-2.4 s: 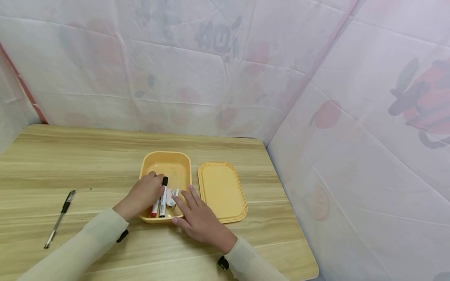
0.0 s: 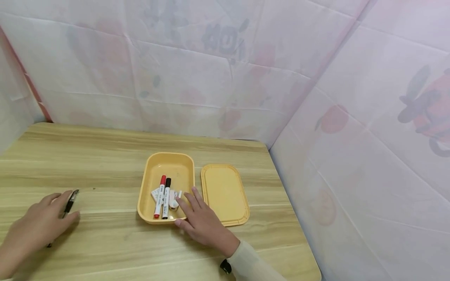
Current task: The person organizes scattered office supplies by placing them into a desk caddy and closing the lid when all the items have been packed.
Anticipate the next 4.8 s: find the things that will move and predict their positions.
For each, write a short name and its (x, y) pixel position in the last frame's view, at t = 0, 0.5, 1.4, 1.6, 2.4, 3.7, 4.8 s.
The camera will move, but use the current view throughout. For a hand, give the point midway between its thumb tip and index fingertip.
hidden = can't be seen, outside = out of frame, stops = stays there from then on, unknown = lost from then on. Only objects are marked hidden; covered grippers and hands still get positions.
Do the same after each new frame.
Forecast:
black gel pen: (63, 216) (63, 217) (61, 215) (61, 212) (82, 202) (140, 191) (172, 195)
left hand: (77, 202) (70, 207) (64, 212) (65, 207) (87, 192) (145, 184) (176, 189)

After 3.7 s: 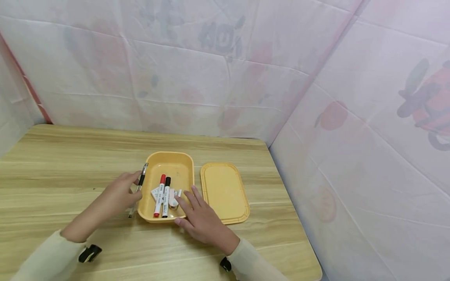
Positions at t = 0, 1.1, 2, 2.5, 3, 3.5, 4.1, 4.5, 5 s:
black gel pen: (139, 190) (173, 193) (181, 197) (183, 197) (178, 193) stops
left hand: (144, 184) (176, 188) (184, 193) (185, 192) (183, 191) (183, 189) (179, 189) (176, 190) (170, 194)
right hand: (177, 209) (180, 207) (181, 207) (181, 206) (180, 206) (180, 207) (183, 199) (183, 191) (183, 190)

